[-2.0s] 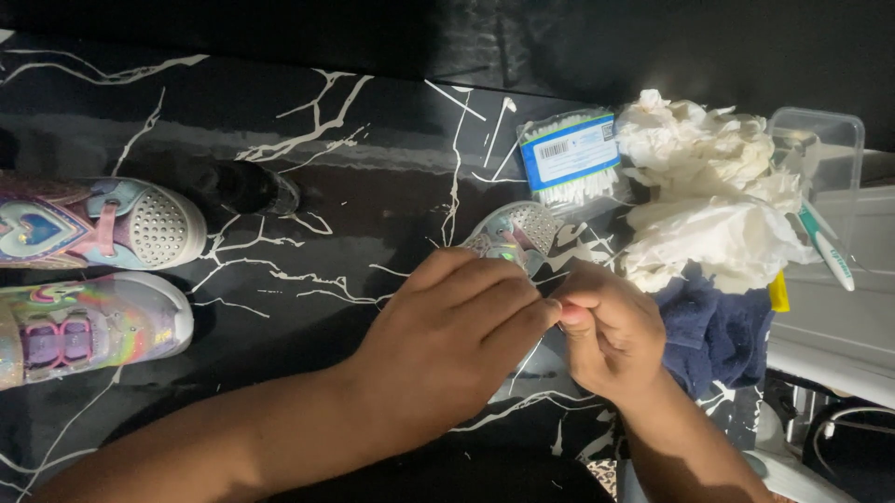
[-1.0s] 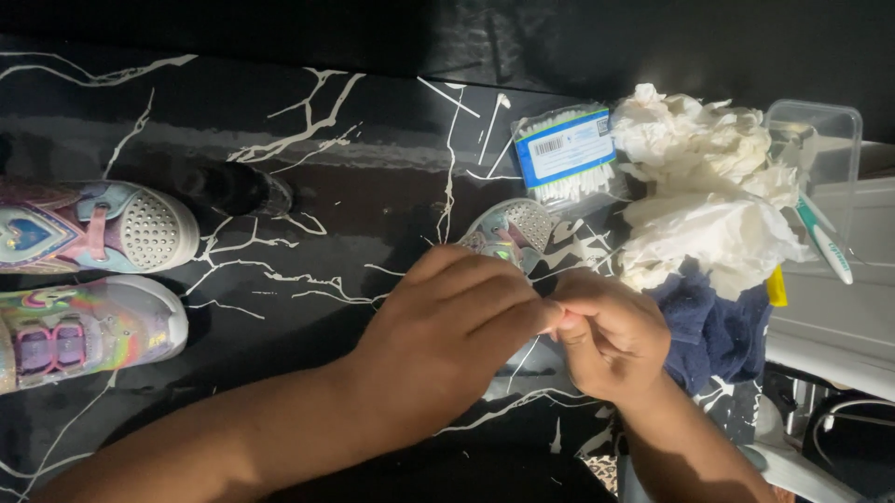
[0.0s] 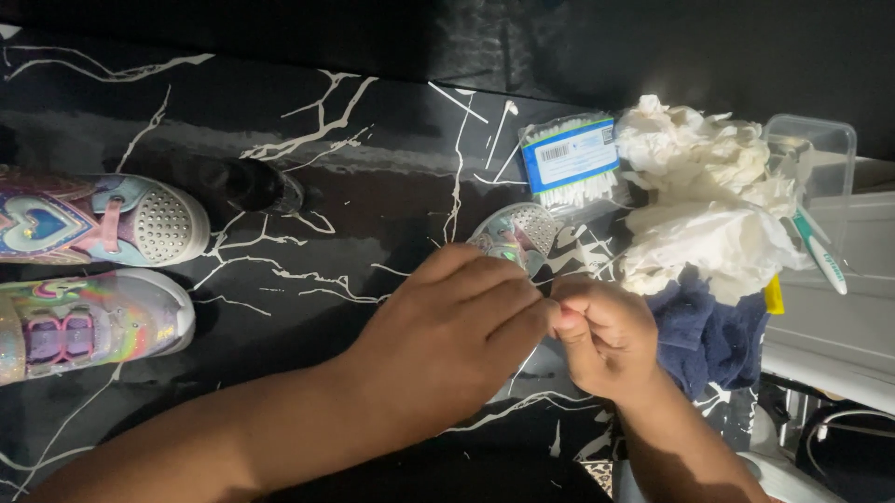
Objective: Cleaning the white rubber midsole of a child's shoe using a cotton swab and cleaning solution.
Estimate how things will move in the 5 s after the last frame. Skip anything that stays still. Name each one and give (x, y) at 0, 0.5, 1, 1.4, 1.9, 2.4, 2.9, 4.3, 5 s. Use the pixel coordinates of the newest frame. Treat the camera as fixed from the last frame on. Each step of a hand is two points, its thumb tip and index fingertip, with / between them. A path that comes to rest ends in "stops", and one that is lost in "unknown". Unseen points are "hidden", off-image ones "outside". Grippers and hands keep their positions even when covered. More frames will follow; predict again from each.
rainbow winged child's high-top shoe: (513, 240) (490, 268) (474, 273) (469, 282) (457, 278) (467, 226) (474, 236) (470, 237) (472, 283)
white cotton swab: hidden (590, 253) (572, 239) (557, 238) (508, 291) (538, 280) (494, 293) (468, 353) (569, 257)
left hand: (534, 310)/(533, 321) (505, 305)/(494, 221) (484, 254)/(491, 227) (478, 260)/(492, 240) (472, 235)/(485, 223) (486, 248)/(451, 183) (486, 254)/(455, 195) (480, 247)/(451, 191) (508, 289)/(455, 253)
right hand: (558, 310)/(557, 332) (602, 268)/(581, 259) (583, 252)/(582, 232) (570, 254)/(561, 239) (523, 306)/(520, 301) (554, 292)/(545, 278) (511, 303)/(500, 290) (482, 347)/(456, 340) (585, 265)/(565, 271)

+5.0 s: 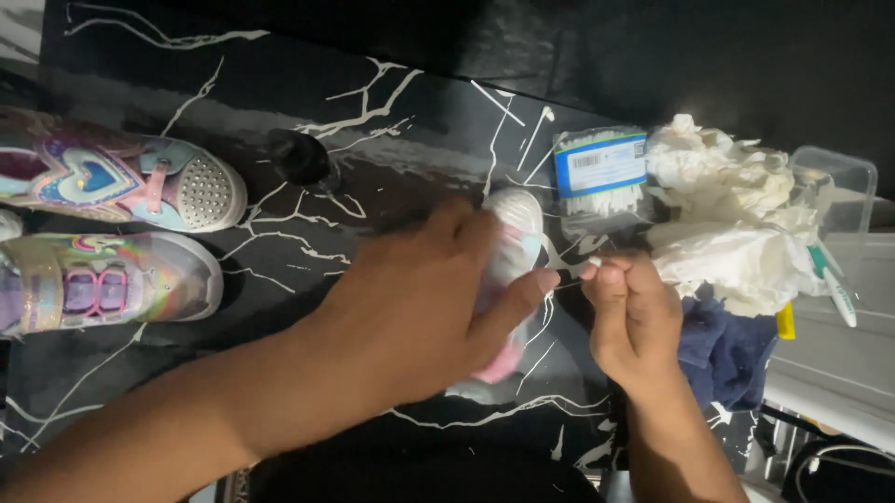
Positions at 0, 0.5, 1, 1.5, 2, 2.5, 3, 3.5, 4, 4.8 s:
rainbow winged child's high-top shoe: (506, 277) (510, 305) (536, 326) (523, 273) (530, 286) (500, 287) (514, 272) stops
white cotton swab: (594, 263) (619, 259) (666, 255) (671, 264) (641, 258) (581, 262) (587, 253) stops
small black spray bottle: (303, 161) (303, 161) (303, 161) (303, 161) (311, 159) (318, 158) (397, 219) hidden hidden hidden
left hand: (543, 285)/(487, 248) (435, 262)/(535, 230) (481, 348)/(507, 255) (506, 311)/(455, 255) (498, 204)/(452, 140) (343, 176)/(296, 104) (412, 252)/(394, 152) (412, 305)/(425, 213) (409, 289)/(430, 226) (443, 304)/(448, 254)
right hand: (611, 271)/(589, 276) (631, 270)/(604, 282) (672, 265)/(635, 278) (682, 272)/(642, 276) (654, 267)/(621, 268) (592, 270)/(575, 266) (599, 264)/(586, 262) (599, 265)/(591, 259) stops

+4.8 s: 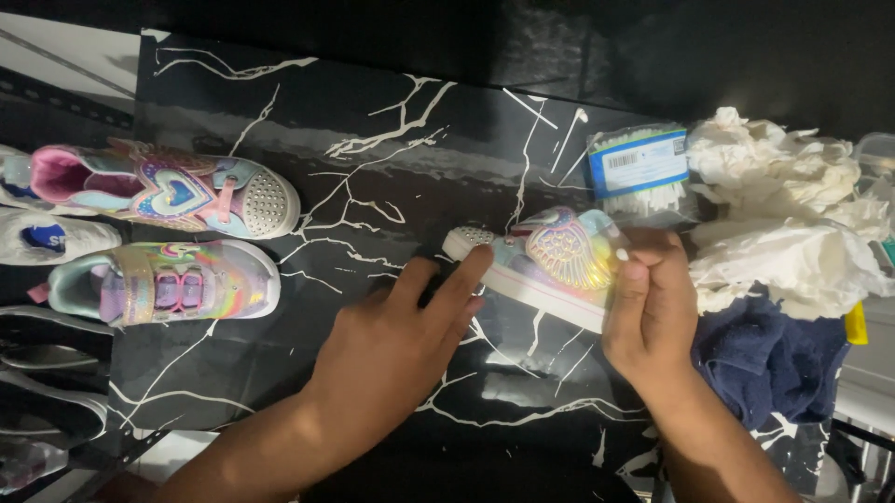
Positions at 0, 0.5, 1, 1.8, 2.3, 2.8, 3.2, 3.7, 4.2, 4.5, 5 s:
rainbow winged child's high-top shoe: (543, 267) (547, 272) (550, 271) (546, 275) (577, 279) (534, 303) (530, 255) (500, 246) (510, 247) (506, 249) (504, 253)
white cotton swab: (622, 256) (622, 257) (622, 258) (615, 263) (614, 269) (625, 265) (586, 271) (544, 306) (561, 277) (532, 311) hidden
left hand: (475, 304)/(479, 255) (453, 319)/(509, 272) (458, 333)/(536, 288) (393, 196)/(364, 153) (531, 323)/(542, 284) (534, 303)/(485, 246) (521, 250)/(511, 184) (524, 252)/(515, 174) stops
right hand: (637, 271)/(627, 263) (634, 274)/(623, 270) (635, 268)/(622, 266) (634, 273)/(617, 263) (632, 277)/(617, 266) (644, 270)/(632, 271) (599, 285)/(600, 275) (554, 321)/(539, 311) (576, 291)/(567, 270) (543, 325)/(535, 313) (567, 289)/(561, 290)

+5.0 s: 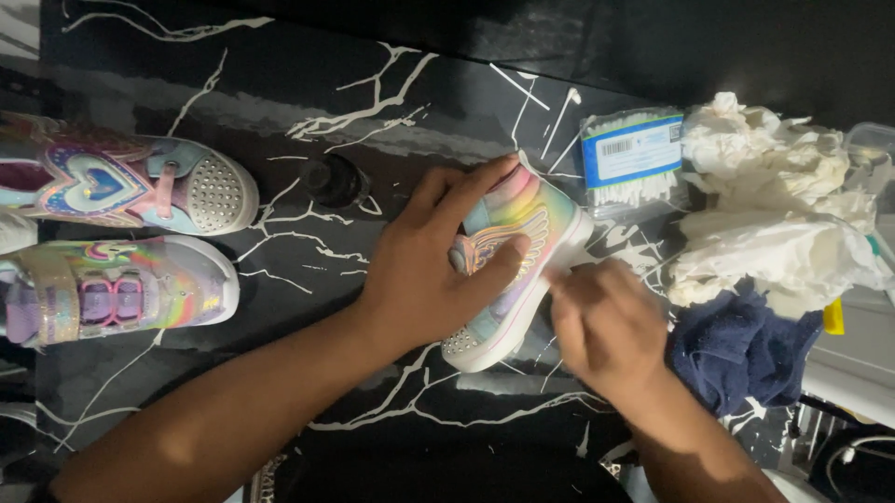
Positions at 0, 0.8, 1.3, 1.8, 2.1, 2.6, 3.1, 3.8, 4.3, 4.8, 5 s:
white cotton swab: hidden hidden (547, 273) (538, 295) (548, 288) (544, 292) (534, 329) hidden hidden hidden hidden
left hand: (517, 246)/(509, 162) (518, 245)/(499, 145) (513, 263)/(511, 148) (511, 263)/(512, 149) (512, 266)/(512, 150) (510, 262)/(512, 149) (509, 264)/(516, 152) (510, 253)/(500, 147) (510, 249)/(497, 141) (508, 250)/(495, 138) (508, 245)/(493, 135)
right hand: (561, 287)/(555, 288) (559, 294)/(547, 287) (559, 285)/(549, 277) (547, 308)/(546, 310) (560, 297)/(552, 287) (552, 296)/(550, 290) (540, 333)/(537, 333) (546, 335)/(537, 323) (528, 353)/(530, 329) (540, 332)/(537, 339) (510, 354)/(521, 361)

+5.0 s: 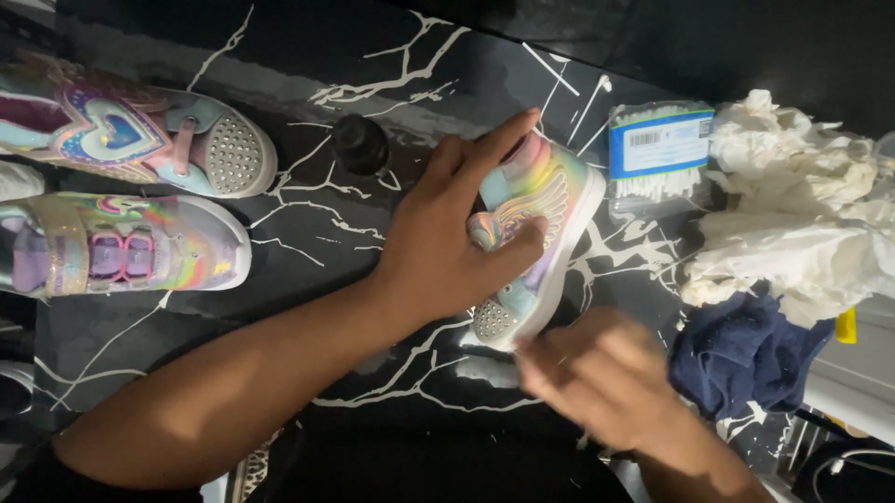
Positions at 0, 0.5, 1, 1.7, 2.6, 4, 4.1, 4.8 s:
rainbow winged child's high-top shoe: (533, 240) (534, 240) (534, 240) (534, 241) (533, 240) (531, 267) stops
white cotton swab: hidden (556, 297) (561, 295) (552, 303) hidden hidden (582, 257) (598, 259)
left hand: (533, 230)/(528, 114) (534, 229)/(530, 112) (536, 230)/(529, 115) (534, 231)/(531, 114) (532, 230)/(530, 114) (526, 263)/(571, 157) (532, 260)/(566, 155) (529, 255)/(563, 154)
right hand: (523, 342)/(535, 349) (564, 308)/(565, 298) (570, 306)/(572, 292) (560, 318)/(556, 305) (512, 357)/(520, 350) (577, 290)/(576, 295) (596, 271)/(591, 260) (608, 270)/(606, 266)

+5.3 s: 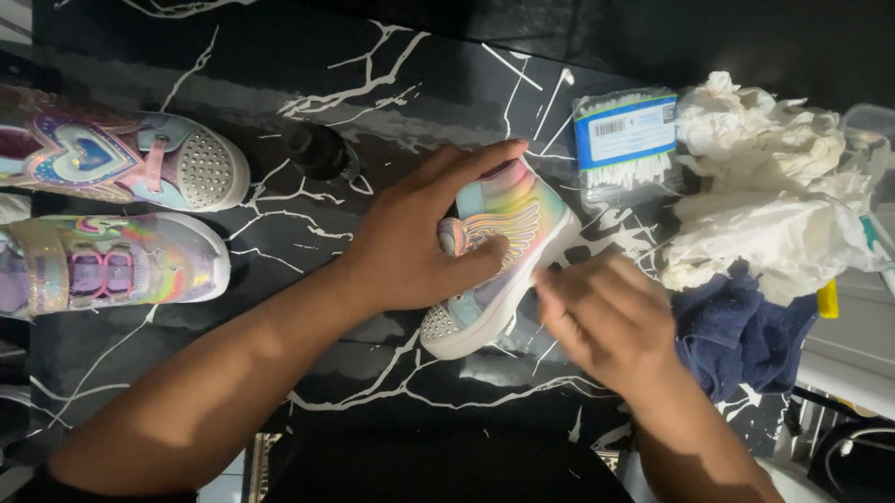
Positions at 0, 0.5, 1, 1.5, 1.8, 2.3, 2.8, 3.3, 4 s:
white cotton swab: (536, 277) (538, 269) (548, 259) (549, 258) (550, 257) (552, 256) (531, 273) (527, 287) (521, 304)
right hand: (543, 283)/(551, 300) (547, 275)/(550, 271) (559, 271)/(556, 262) (544, 281)/(541, 269) (553, 264)/(552, 255) (563, 269)/(561, 263) (538, 284)/(535, 275) (506, 339)/(499, 335) (529, 312)/(527, 308)

